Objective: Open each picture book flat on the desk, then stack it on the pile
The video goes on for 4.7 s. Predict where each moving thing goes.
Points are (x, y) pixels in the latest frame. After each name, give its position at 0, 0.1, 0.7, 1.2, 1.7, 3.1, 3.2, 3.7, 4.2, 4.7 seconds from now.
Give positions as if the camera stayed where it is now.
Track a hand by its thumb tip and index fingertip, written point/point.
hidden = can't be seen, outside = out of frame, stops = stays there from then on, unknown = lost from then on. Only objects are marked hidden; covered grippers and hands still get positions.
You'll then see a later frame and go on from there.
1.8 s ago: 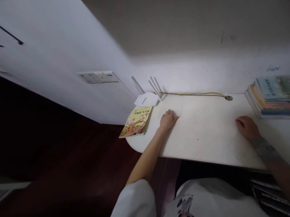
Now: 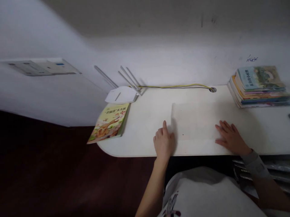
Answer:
yellow picture book: (110, 122) (110, 122) (104, 124) (96, 123) (145, 104) (187, 118) (188, 117) (192, 118) (187, 121) (190, 120)
left hand: (170, 134)/(164, 123) (170, 133)/(163, 121) (119, 123)/(108, 123) (101, 124)/(101, 122) (113, 114)/(112, 105) (173, 128)/(172, 115) (184, 134)/(173, 114) (209, 131)/(215, 122) (210, 131)/(214, 124) (213, 131)/(218, 125)
right hand: (216, 139)/(215, 127) (216, 140)/(216, 127) (221, 135)/(220, 123) (220, 135)/(220, 127) (219, 135)/(219, 127) (219, 134)/(218, 126) (219, 133)/(218, 126) (218, 131)/(219, 122) (221, 130)/(221, 119) (221, 129)/(222, 118)

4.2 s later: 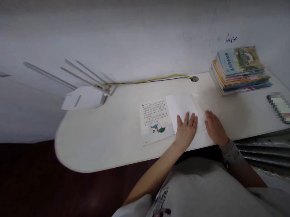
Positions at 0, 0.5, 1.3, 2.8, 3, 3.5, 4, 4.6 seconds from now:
yellow picture book: (170, 118) (173, 116) (176, 119) (177, 118) (177, 118) (180, 116) stops
left hand: (194, 125)/(198, 117) (197, 125)/(202, 117) (200, 129)/(204, 122) (164, 123)/(153, 112) (162, 125)/(151, 113) (161, 125)/(151, 113) (161, 126)/(154, 114) (167, 141)/(157, 121)
right hand: (206, 122)/(205, 110) (206, 121)/(205, 110) (207, 121)/(205, 113) (205, 123)/(204, 115) (190, 131)/(191, 117) (188, 132)/(192, 116) (191, 130)/(193, 115) (187, 135)/(189, 120)

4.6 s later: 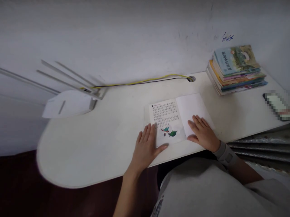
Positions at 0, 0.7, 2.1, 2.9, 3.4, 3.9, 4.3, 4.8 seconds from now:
yellow picture book: (180, 118) (181, 117) (184, 116) (186, 116) (186, 116) (195, 112) (203, 113) (202, 109)
clear plastic book cover: (179, 119) (180, 119) (180, 118) (181, 118) (169, 120) stops
left hand: (167, 145)/(155, 125) (164, 142)/(152, 126) (166, 142)/(155, 126) (169, 141)/(157, 125) (164, 125)/(162, 120) (207, 139)/(204, 121) (200, 132)/(193, 115) (201, 136)/(191, 116)
right hand: (187, 138)/(188, 122) (187, 138)/(190, 122) (189, 136)/(192, 120) (191, 134)/(192, 122) (190, 133)/(187, 125) (226, 118)/(231, 103) (215, 121)/(214, 110) (214, 123)/(215, 106)

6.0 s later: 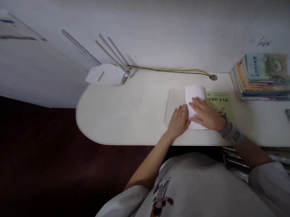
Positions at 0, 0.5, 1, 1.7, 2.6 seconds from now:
left hand: (190, 119)/(187, 106) (192, 118)/(186, 105) (195, 119)/(186, 104) (200, 129)/(193, 108) (200, 128)/(205, 117)
right hand: (189, 118)/(188, 104) (197, 96)/(197, 85) (196, 97)/(195, 92) (200, 94)/(199, 85) (198, 105)/(195, 96)

